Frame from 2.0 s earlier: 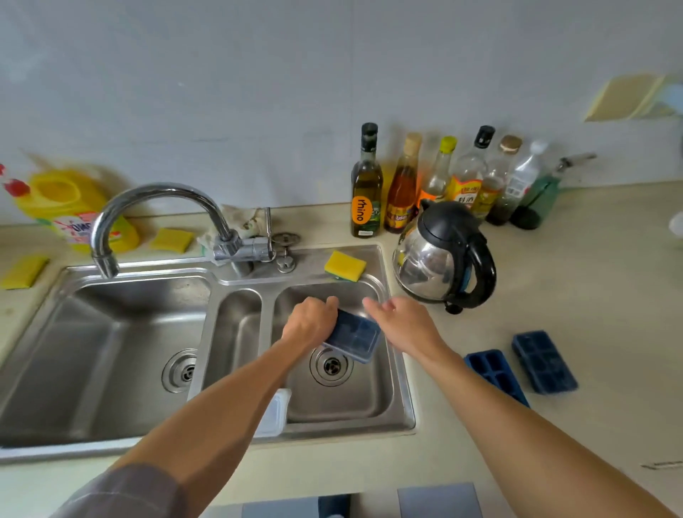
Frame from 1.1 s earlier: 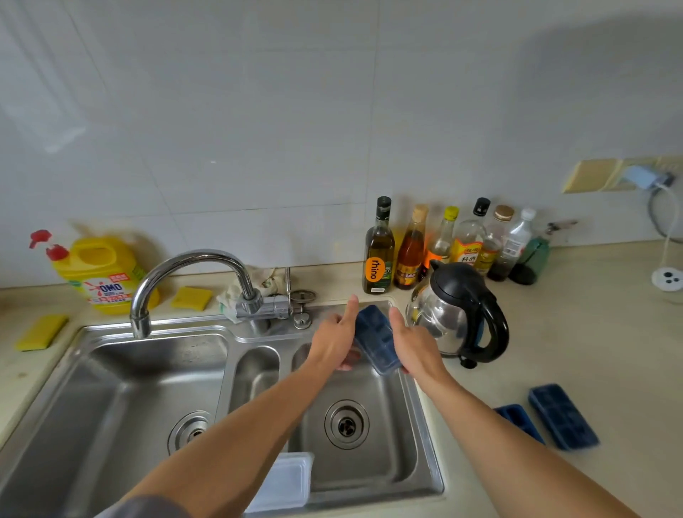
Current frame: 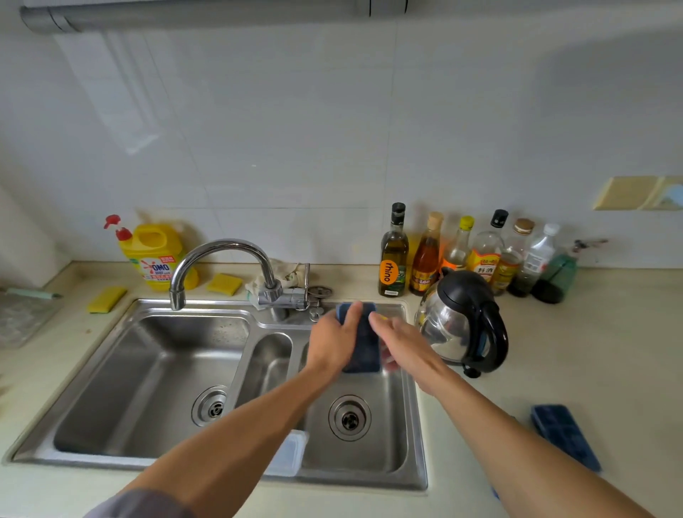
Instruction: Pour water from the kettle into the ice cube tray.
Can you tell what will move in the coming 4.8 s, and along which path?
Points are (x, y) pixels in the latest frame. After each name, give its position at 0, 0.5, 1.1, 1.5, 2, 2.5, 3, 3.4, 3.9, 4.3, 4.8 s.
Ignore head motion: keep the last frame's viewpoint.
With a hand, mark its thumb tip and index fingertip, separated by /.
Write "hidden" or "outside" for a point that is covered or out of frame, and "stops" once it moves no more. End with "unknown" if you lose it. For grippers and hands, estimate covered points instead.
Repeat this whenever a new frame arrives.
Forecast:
blue ice cube tray with clear lid: (360, 337) (365, 336) (376, 363) (377, 367) (393, 353) (545, 409) (563, 429) stops
blue ice cube tray: (511, 452) (511, 452) (511, 452) (511, 452) (511, 452) (511, 452) (511, 452) (511, 452) (514, 457) (528, 462) (512, 417)
left hand: (357, 301)/(357, 325) (349, 306)/(355, 330) (369, 338)/(369, 363) (369, 341)/(371, 365) (384, 330)/(389, 353) (534, 394)/(522, 392) (549, 428)/(552, 419) (536, 407)/(530, 396) (477, 425)/(476, 413) (479, 437)/(481, 428) (468, 398)/(470, 409)
right hand: (371, 314)/(370, 335) (374, 337)/(373, 351) (384, 310)/(386, 342) (379, 314)/(381, 344) (401, 347)/(399, 354) (568, 410)/(567, 419) (604, 437)/(583, 433) (596, 409)/(586, 402) (536, 473)/(531, 468) (548, 471)/(557, 479) (534, 404)/(531, 393)

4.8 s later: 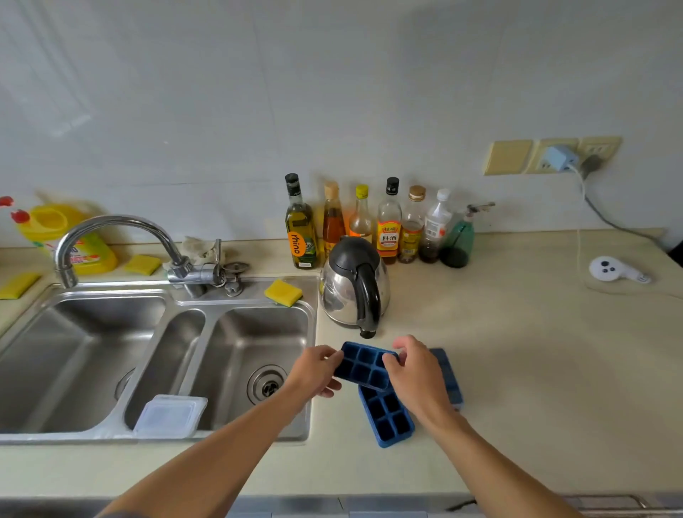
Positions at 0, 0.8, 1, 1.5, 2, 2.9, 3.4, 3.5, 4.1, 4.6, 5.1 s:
blue ice cube tray: (366, 365) (256, 365) (264, 373) (265, 376) (258, 381) stops
steel kettle with black lid and handle: (354, 284) (354, 284) (354, 284) (354, 284) (354, 284) (349, 290) (327, 329) (323, 338) (291, 386) (273, 390) (271, 387)
left hand: (339, 353)/(341, 363) (236, 363)/(240, 366) (244, 372)/(249, 373) (246, 378)/(247, 375) (266, 336)/(271, 341) (274, 342)/(281, 347) (275, 346)/(280, 352) (269, 352)/(276, 355) (236, 385)/(249, 388) (221, 397)/(236, 403) (220, 397)/(236, 400)
right hand: (388, 352)/(391, 344) (270, 359)/(280, 356) (275, 371)/(288, 363) (272, 378)/(272, 367) (314, 281)/(316, 288) (357, 276)/(344, 309) (335, 322)/(321, 359) (331, 333)/(320, 371) (288, 367)/(286, 411) (263, 363)/(263, 407) (251, 357)/(257, 400)

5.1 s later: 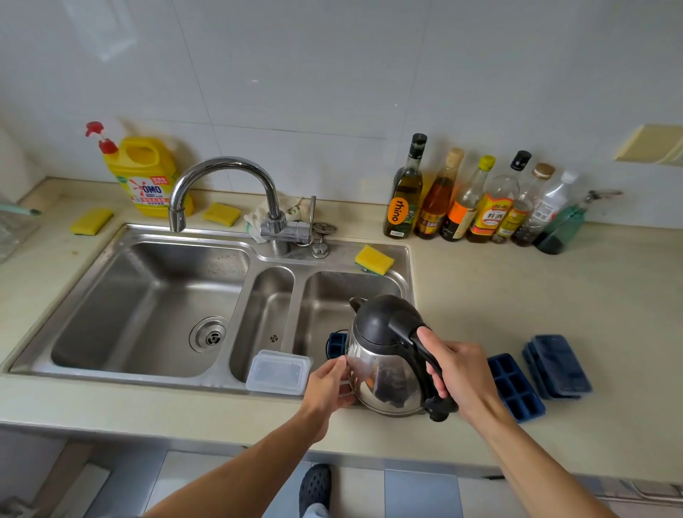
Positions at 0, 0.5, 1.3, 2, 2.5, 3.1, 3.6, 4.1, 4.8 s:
steel kettle with black lid and handle: (391, 356) (392, 355) (393, 355) (397, 361) (409, 362) (418, 360) (414, 353) stops
left hand: (344, 361)/(357, 366) (346, 363)/(361, 368) (348, 363)/(359, 369) (351, 365)/(361, 374) (360, 365)/(371, 374) (367, 360)/(375, 368) (364, 353)/(373, 363) stops
right hand: (419, 328)/(428, 372) (419, 326)/(429, 370) (421, 325)/(431, 369) (427, 331)/(442, 377) (442, 333)/(454, 380) (453, 328)/(464, 377) (448, 319)/(456, 366) (452, 317)/(461, 363) (452, 318)/(463, 365)

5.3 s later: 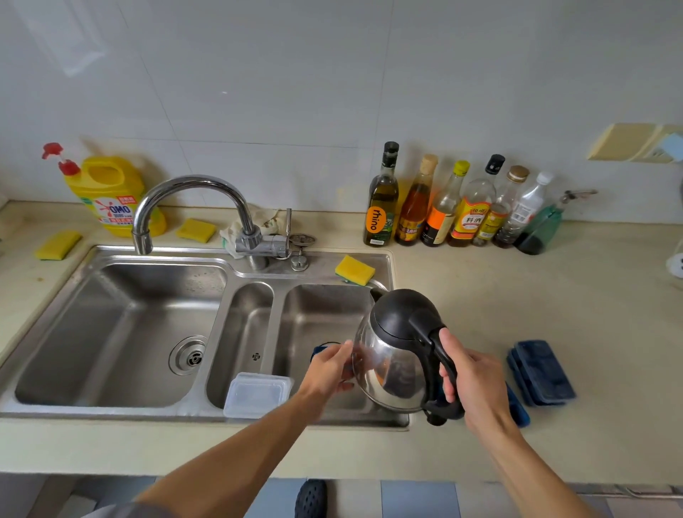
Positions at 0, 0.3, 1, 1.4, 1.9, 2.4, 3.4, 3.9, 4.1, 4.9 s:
blue ice cube tray: (322, 354) (322, 354) (322, 354) (322, 354) (322, 354) (322, 354) (322, 354) (333, 361) (334, 361) (330, 342)
steel kettle with black lid and handle: (401, 350) (415, 314) (442, 263) stops
clear plastic lid: (257, 396) (257, 396) (257, 396) (257, 396) (257, 396) (263, 396) (332, 358) (333, 363) (335, 364) (330, 345)
left hand: (351, 343)/(360, 352) (368, 287)/(378, 292) (424, 261)/(425, 255) (378, 274)/(377, 282) (247, 367)/(246, 370) (229, 388)/(230, 402) (311, 357)/(310, 350) (312, 358)/(315, 350) (313, 358)/(316, 354) (314, 316)/(307, 335)
right hand: (442, 331)/(440, 374) (460, 298)/(447, 335) (474, 253)/(461, 286) (465, 251)/(477, 264) (309, 370)/(326, 380) (281, 400)/(291, 411) (350, 357)/(348, 353) (353, 358)/(356, 361) (353, 359)/(357, 366) (346, 340)/(346, 346)

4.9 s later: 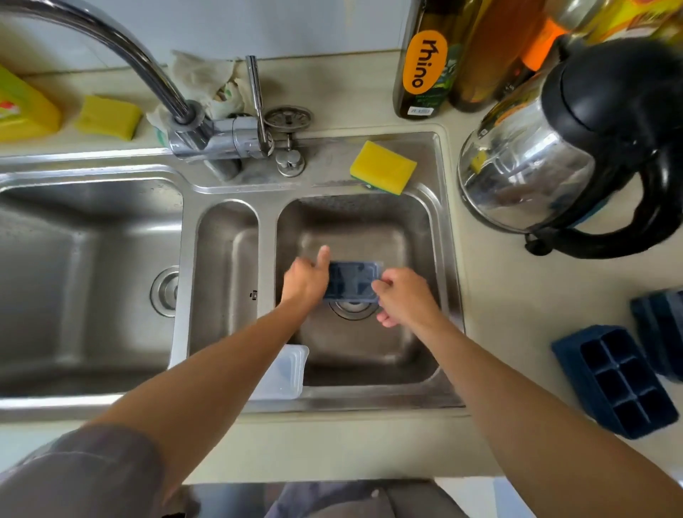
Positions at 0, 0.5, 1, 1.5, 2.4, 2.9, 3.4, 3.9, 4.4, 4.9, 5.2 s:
blue ice cube tray: (351, 282) (356, 301) (390, 320) (397, 310) (385, 236) (378, 211) (353, 231) (351, 255) (546, 314) outside outside
clear plastic lid: (351, 281) (353, 295) (386, 311) (392, 298) (382, 226) (376, 203) (355, 225) (353, 249) (536, 306) outside outside
left hand: (324, 247)/(318, 270) (323, 255)/(328, 290) (366, 269)/(369, 293) (392, 216)/(370, 268) (370, 173)/(357, 215) (387, 154)/(343, 165) (357, 199)/(354, 164) (335, 203)/(338, 208) (514, 244)/(503, 259) outside outside
right hand: (375, 281)/(375, 291) (384, 278)/(402, 294) (386, 265)/(401, 287) (411, 241)/(422, 288) (405, 198)/(399, 204) (405, 169)/(395, 151) (377, 253)/(373, 210) (379, 285)/(365, 273) (573, 347)/(563, 359) outside outside

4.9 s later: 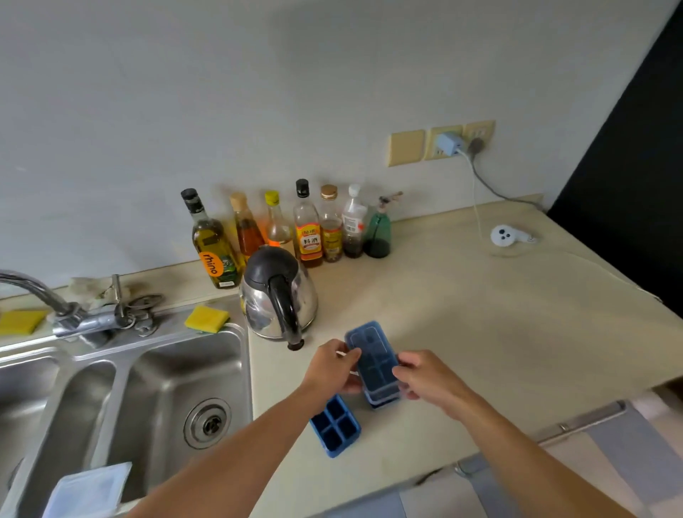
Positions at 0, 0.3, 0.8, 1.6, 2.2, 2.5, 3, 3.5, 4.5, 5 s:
blue ice cube tray: (334, 424) (334, 424) (334, 424) (331, 416) (337, 419) (337, 417) (338, 421) (335, 420) (185, 406) (198, 412)
left hand: (357, 351)/(356, 357) (360, 354)/(365, 361) (361, 369)/(356, 363) (302, 395)/(306, 394) (299, 401)/(310, 397) (301, 400)/(309, 398) (298, 412)/(310, 408) (297, 407)/(309, 403) (158, 410)/(164, 415) (179, 414)/(182, 418)
right hand: (398, 372)/(392, 380) (405, 370)/(393, 375) (402, 375)/(397, 377) (351, 422)/(359, 425) (355, 416)/(360, 423) (352, 410)/(361, 418) (357, 411)/(364, 424) (358, 416)/(361, 429) (191, 402)/(190, 398) (207, 417)/(203, 404)

